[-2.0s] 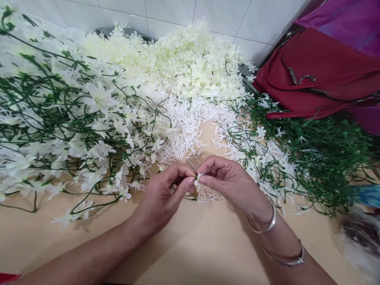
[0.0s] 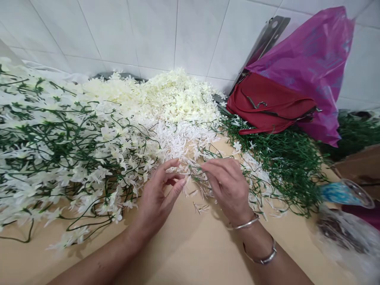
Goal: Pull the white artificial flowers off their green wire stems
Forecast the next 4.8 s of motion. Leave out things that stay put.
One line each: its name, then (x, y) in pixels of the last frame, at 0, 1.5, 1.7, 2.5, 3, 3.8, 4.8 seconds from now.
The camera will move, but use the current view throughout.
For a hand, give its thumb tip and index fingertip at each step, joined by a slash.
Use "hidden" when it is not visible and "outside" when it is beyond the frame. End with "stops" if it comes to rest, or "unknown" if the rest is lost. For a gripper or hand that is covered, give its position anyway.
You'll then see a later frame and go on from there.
branched green wire stem: (198, 172) (168, 187) (166, 180) (169, 203) (178, 210) (184, 205) (183, 199)
handful of cream-white flower heads: hidden hidden hidden hidden (183, 107) (190, 109) (202, 174)
left hand: (182, 180)/(181, 165) (164, 172)/(165, 169) (164, 176)/(162, 170) (175, 191)/(188, 188) (177, 198)/(191, 189) (169, 213)/(197, 191) (173, 182)/(175, 174)
right hand: (206, 168)/(198, 168) (206, 164)/(204, 161) (173, 207)/(170, 196) (197, 163)/(192, 161) (199, 151)/(199, 154) (190, 115)/(190, 109) (223, 182)/(218, 180)

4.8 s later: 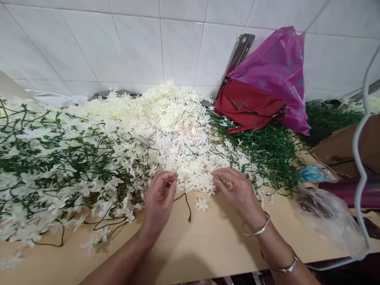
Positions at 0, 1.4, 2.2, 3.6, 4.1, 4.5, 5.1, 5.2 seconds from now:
branched green wire stem: (185, 196) (185, 196) (185, 196) (185, 196) (189, 213) (187, 223) (177, 208) (177, 208)
small white artificial flower: hidden (180, 178) (180, 177) (188, 184) (221, 181) (211, 190) (195, 194) (195, 195)
left hand: (175, 182)/(176, 175) (182, 176)/(180, 177) (182, 179)/(179, 176) (185, 191)/(188, 180) (184, 207)/(193, 209) (190, 211)/(191, 215) (186, 193)/(188, 193) (186, 193)/(188, 194)
right hand: (216, 177)/(212, 176) (224, 159)/(225, 162) (196, 182)/(196, 183) (191, 184)/(190, 184) (221, 180)/(223, 181) (210, 187)/(212, 189) (193, 191)/(194, 194) (193, 192)/(193, 195)

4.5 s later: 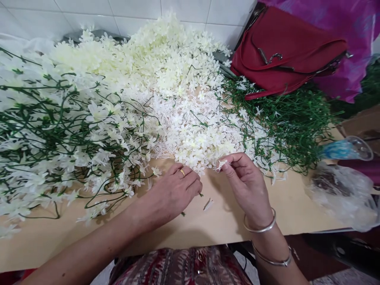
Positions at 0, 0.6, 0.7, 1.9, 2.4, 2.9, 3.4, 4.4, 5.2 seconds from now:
branched green wire stem: (191, 198) (181, 185) (181, 185) (182, 184) (181, 183) (180, 184) (178, 193) (172, 197) (172, 197)
small white artificial flower: (221, 165) (203, 170) (203, 171) (196, 169) (196, 170) (194, 171) (198, 175) (196, 192) (196, 192)
small white artificial flower: hidden hidden hidden hidden hidden hidden hidden (199, 170) (196, 162)
left hand: (195, 187)/(196, 190) (192, 169)/(194, 170) (192, 170)/(195, 170) (190, 170)/(192, 171) (191, 170)/(193, 172) (191, 172)/(191, 175) (192, 179)/(192, 183) (191, 174)/(202, 172) (192, 164)/(196, 158)
right hand: (222, 163)/(223, 165) (201, 167)/(201, 170) (201, 168)/(201, 171) (200, 165)/(195, 163) (195, 169)/(198, 169) (192, 172)/(197, 172) (204, 186)/(206, 181) (215, 178)/(214, 181) (198, 165)/(199, 169)

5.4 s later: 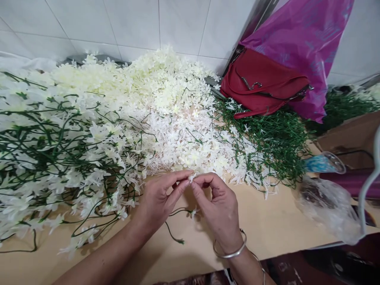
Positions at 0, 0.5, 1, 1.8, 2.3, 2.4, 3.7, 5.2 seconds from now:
branched green wire stem: (168, 217) (168, 217) (179, 213) (169, 200) (159, 223) (160, 222) (166, 220) (168, 216)
small white artificial flower: (194, 213) (194, 213) (209, 221) (196, 228) (183, 236) (187, 232) (186, 226) (190, 223)
small white artificial flower: (191, 179) (199, 178) (213, 174) (186, 186) (182, 195) stops
left hand: (187, 183)/(193, 174) (185, 185)/(194, 175) (182, 239)/(181, 246) (175, 199)/(176, 191) (175, 197)/(174, 190) (175, 198)/(174, 190) (174, 198)/(172, 194) (175, 195)/(177, 202)
right hand: (195, 184)/(194, 188) (200, 178)/(198, 176) (212, 175)/(215, 177) (185, 184)/(187, 184) (179, 193)/(184, 194) (178, 193)/(183, 194) (179, 191)/(182, 196) (175, 193)/(180, 193)

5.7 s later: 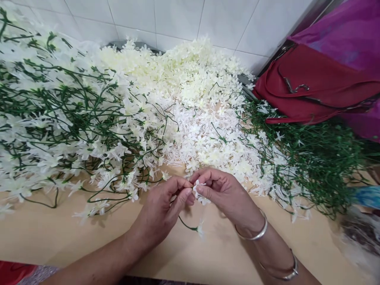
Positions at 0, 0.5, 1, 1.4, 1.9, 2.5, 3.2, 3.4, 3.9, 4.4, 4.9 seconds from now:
small white artificial flower: (200, 230) (206, 224) hidden hidden hidden hidden hidden hidden hidden hidden hidden
small white artificial flower: hidden hidden (201, 194) (207, 178) (202, 178) (198, 181) (201, 186) (190, 181) (201, 186) (194, 172) (189, 166)
small white artificial flower: hidden hidden hidden hidden hidden (235, 156) (223, 185) (232, 182) (229, 190) (226, 198) hidden
right hand: (195, 187)/(198, 189) (196, 188)/(201, 186) (205, 199)/(206, 195) (206, 182)/(212, 179) (204, 183)/(204, 177) (236, 161)/(237, 164) (224, 181)/(220, 189) (240, 184)/(225, 186) (196, 151)/(192, 155) (219, 162)/(217, 164) (201, 172)/(198, 176)

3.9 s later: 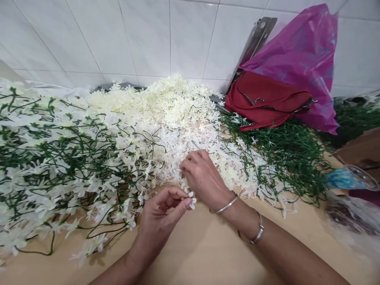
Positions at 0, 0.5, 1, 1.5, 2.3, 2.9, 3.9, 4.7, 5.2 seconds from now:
small white artificial flower: (191, 200) (182, 189) (178, 184) (187, 189) (182, 183) (185, 183) (188, 188) (216, 165) (168, 240)
small white artificial flower: (214, 199) (212, 207) hidden hidden hidden hidden hidden hidden hidden
left hand: (189, 199)/(185, 200) (185, 188)/(180, 187) (178, 182)/(175, 180) (181, 192)/(184, 187) (184, 187)/(180, 182) (182, 187)/(180, 182) (184, 192)/(186, 188) (178, 185)/(181, 174) (178, 171)/(180, 168)
right hand: (184, 168)/(181, 172) (202, 176)/(200, 177) (189, 187)/(187, 192) (190, 196)/(196, 200) (188, 185)/(186, 189) (194, 186)/(193, 191) (189, 187)/(189, 178) (216, 164)/(219, 166) (179, 229)/(175, 242)

